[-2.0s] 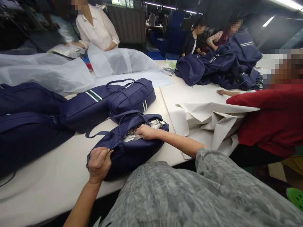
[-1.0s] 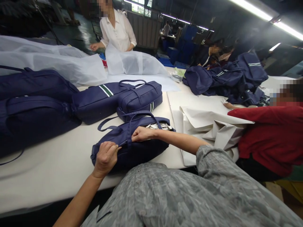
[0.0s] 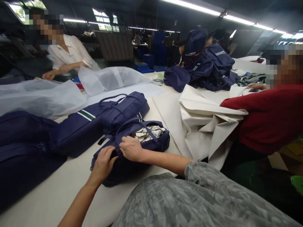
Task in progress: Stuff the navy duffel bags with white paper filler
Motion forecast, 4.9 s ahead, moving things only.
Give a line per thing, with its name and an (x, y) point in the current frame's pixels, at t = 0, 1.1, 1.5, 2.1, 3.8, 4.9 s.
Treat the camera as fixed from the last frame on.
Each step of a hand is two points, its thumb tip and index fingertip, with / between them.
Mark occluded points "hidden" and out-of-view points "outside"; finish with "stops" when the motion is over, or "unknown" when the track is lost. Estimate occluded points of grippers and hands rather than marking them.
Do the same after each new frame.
navy duffel bag: (131, 149) (134, 150) (131, 160) (132, 161) (145, 143) (123, 156)
left hand: (115, 155)/(115, 151) (131, 138)/(134, 140) (136, 164)/(141, 166) (145, 155)/(144, 157) (147, 152)/(159, 152) (141, 154)/(145, 153)
right hand: (119, 149)/(121, 150) (141, 141)/(139, 143) (159, 155)/(157, 157) (164, 146)/(165, 136) (157, 155)/(156, 157) (154, 147)/(153, 148)

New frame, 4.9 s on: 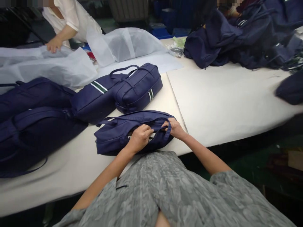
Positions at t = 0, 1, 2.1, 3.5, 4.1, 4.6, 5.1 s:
navy duffel bag: (133, 131) (136, 134) (133, 133) (131, 128) (122, 131) (109, 139) (113, 138)
left hand: (150, 133)/(153, 132) (116, 137)/(116, 134) (120, 133)/(119, 134) (96, 118)/(99, 120) (129, 145)/(125, 152) (107, 160)/(107, 167) (121, 154)/(115, 163)
right hand: (163, 128)/(162, 129) (127, 134)/(128, 136) (139, 125)/(142, 127) (167, 129)/(163, 132) (146, 136)/(148, 138) (114, 175)/(117, 172) (134, 161)/(138, 161)

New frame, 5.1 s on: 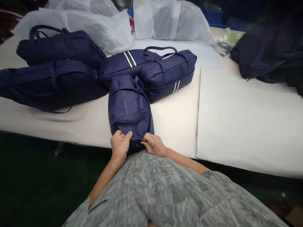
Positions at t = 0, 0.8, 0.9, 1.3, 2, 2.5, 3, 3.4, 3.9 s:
navy duffel bag: (129, 113) (126, 115) (124, 116) (130, 113) (125, 117) (125, 114) (123, 114) (125, 107) (122, 111)
left hand: (131, 131)/(124, 137) (121, 135)/(115, 136) (118, 137)/(112, 140) (126, 144)/(123, 141) (128, 147)/(125, 138) (120, 139)/(120, 136) (133, 117)/(134, 105) (134, 118)/(134, 106) (128, 121)/(131, 111)
right hand: (140, 143)/(143, 144) (144, 136)/(146, 139) (146, 136)/(148, 139) (152, 130)/(154, 132) (137, 132)/(142, 136) (139, 132)/(146, 134) (128, 120)/(132, 108) (132, 121)/(133, 110) (133, 117)/(134, 105)

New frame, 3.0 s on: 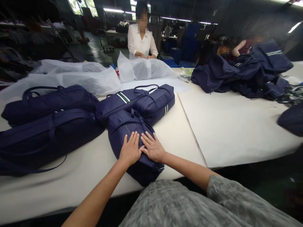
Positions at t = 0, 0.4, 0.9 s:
navy duffel bag: (134, 144) (133, 138) (131, 142)

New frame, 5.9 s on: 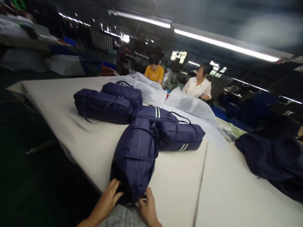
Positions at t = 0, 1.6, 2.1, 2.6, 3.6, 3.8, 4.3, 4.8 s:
navy duffel bag: (135, 158) (134, 158) (134, 163) (134, 159) (139, 149) (139, 147) (141, 142) (146, 151)
right hand: (139, 200)/(141, 192) (148, 178)/(151, 175) (150, 183)/(153, 187) (146, 182)/(148, 167) (144, 180)/(143, 181) (137, 179)/(138, 177) (158, 175)/(156, 181) (163, 192)/(162, 199)

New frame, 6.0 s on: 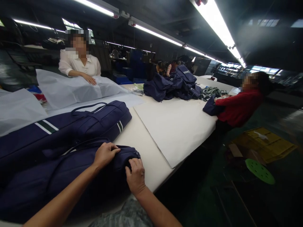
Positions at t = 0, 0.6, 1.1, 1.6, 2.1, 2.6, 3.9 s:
navy duffel bag: (71, 180) (76, 174) (88, 176) (98, 175) (106, 161) (92, 169) (62, 199)
left hand: (119, 149)/(118, 151) (118, 146)/(116, 151) (111, 148)/(106, 153) (116, 148)/(110, 148) (115, 146)/(111, 150) (103, 146)/(101, 151) (105, 154)/(102, 157)
right hand: (129, 167)/(127, 160) (122, 154)/(122, 156) (120, 156)/(126, 158) (135, 167)/(135, 157) (134, 165)/(133, 163) (132, 149)/(131, 147) (110, 163)/(112, 151)

